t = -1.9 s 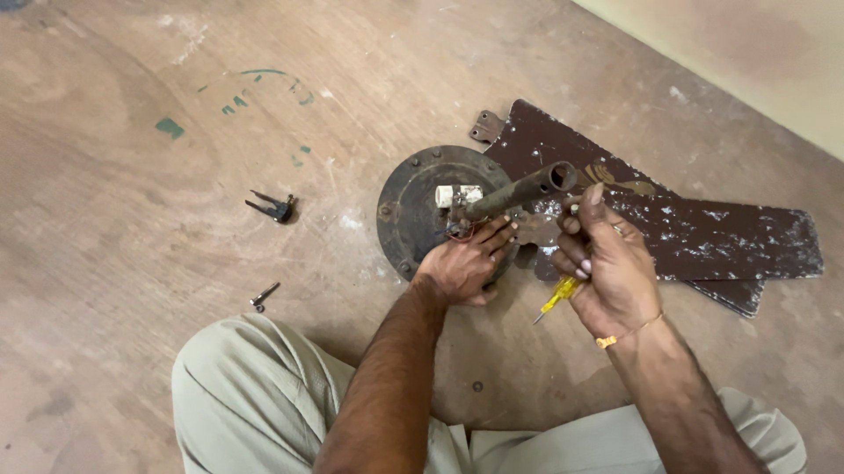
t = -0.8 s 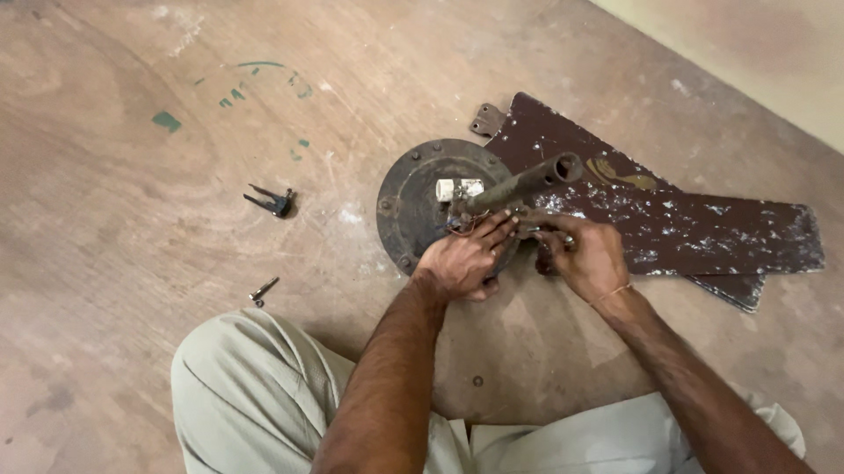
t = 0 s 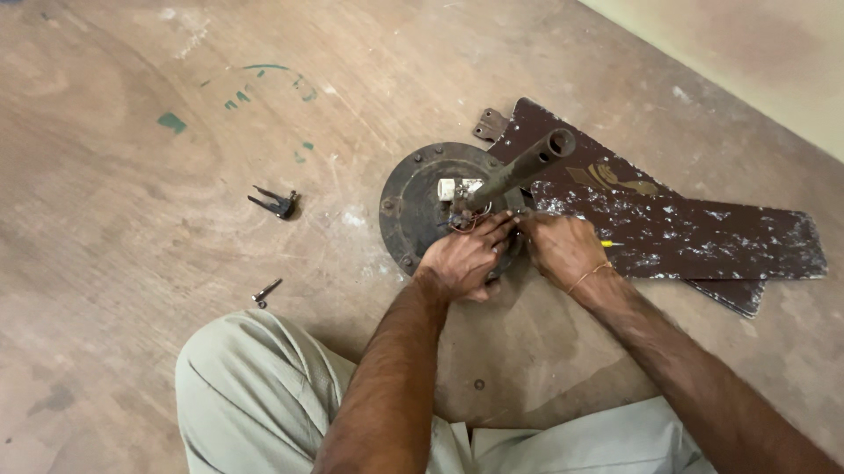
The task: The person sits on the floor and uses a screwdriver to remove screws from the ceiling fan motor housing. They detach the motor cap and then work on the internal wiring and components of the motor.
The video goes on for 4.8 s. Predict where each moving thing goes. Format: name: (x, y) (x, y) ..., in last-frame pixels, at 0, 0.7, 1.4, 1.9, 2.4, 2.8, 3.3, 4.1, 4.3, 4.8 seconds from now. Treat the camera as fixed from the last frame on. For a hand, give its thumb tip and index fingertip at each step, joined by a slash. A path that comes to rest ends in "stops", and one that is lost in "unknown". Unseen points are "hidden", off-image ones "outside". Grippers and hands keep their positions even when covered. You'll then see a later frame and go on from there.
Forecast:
yellow screwdriver: (603, 244) (604, 242) (604, 242) (610, 239) (611, 242) (602, 236) (604, 242) (565, 204) (554, 202) (551, 212)
left hand: (493, 288)/(507, 233) (495, 288)/(507, 229) (496, 288)/(508, 217) stops
right hand: (536, 239)/(529, 227) (535, 239)/(530, 228) (522, 231)/(530, 225) (527, 240)/(523, 220) (531, 243)/(536, 227) (522, 237)/(532, 227) (524, 240)/(524, 220) (575, 178)/(579, 177) (567, 178)/(575, 181) (552, 208)/(571, 176)

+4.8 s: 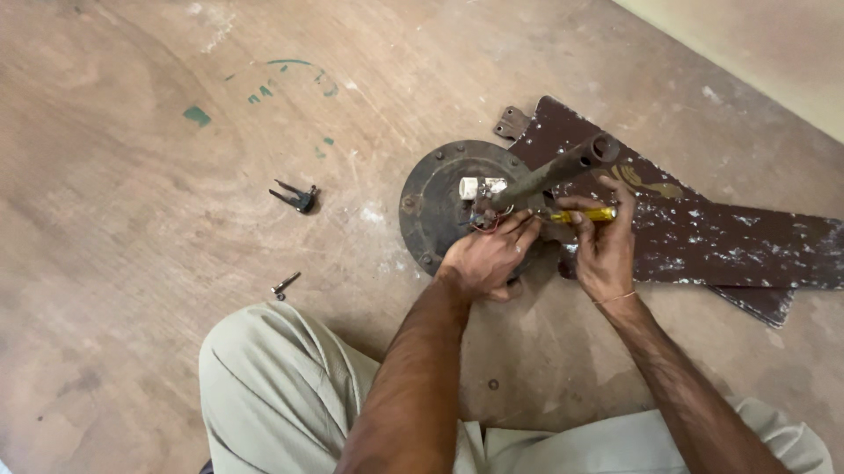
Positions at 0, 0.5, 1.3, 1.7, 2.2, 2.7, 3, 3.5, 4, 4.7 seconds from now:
yellow screwdriver: (578, 216) (583, 206) (566, 202) (573, 202) (567, 207) (558, 209) (561, 207) (570, 204) (565, 206) (560, 206)
right hand: (579, 213)/(600, 180) (589, 198)/(601, 195) (579, 194)/(580, 159) (562, 199)/(576, 171) (560, 205)/(574, 188) (562, 197)/(567, 170) (573, 198)/(589, 157) (563, 198)/(581, 174) (564, 204)/(577, 189) (576, 203)/(578, 173)

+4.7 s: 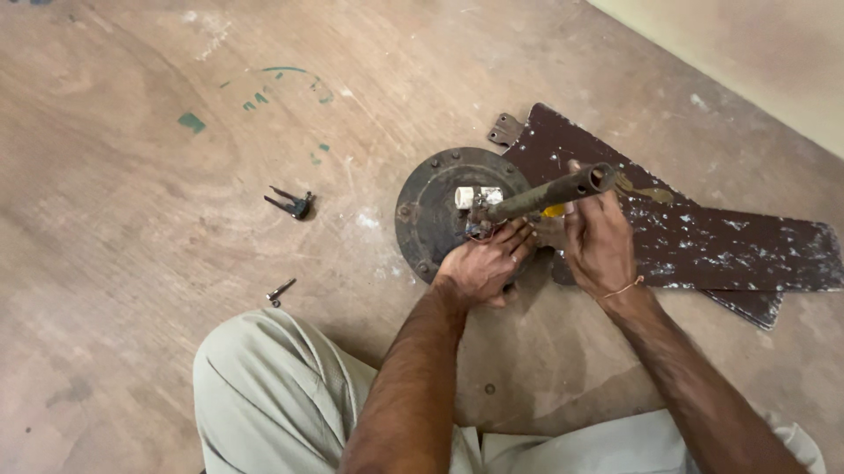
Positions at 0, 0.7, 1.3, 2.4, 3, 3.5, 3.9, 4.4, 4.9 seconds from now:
yellow screwdriver: (555, 209) (551, 212) (557, 212) (557, 212) (562, 205) (579, 226) (572, 229) (557, 247) (556, 231)
right hand: (571, 206)/(573, 176) (561, 207)/(563, 190) (569, 207)/(577, 199) (562, 210)/(570, 184) (573, 204)/(581, 185) (591, 222)/(602, 200) (585, 225)/(595, 202) (562, 251)/(574, 232) (569, 228)/(577, 194)

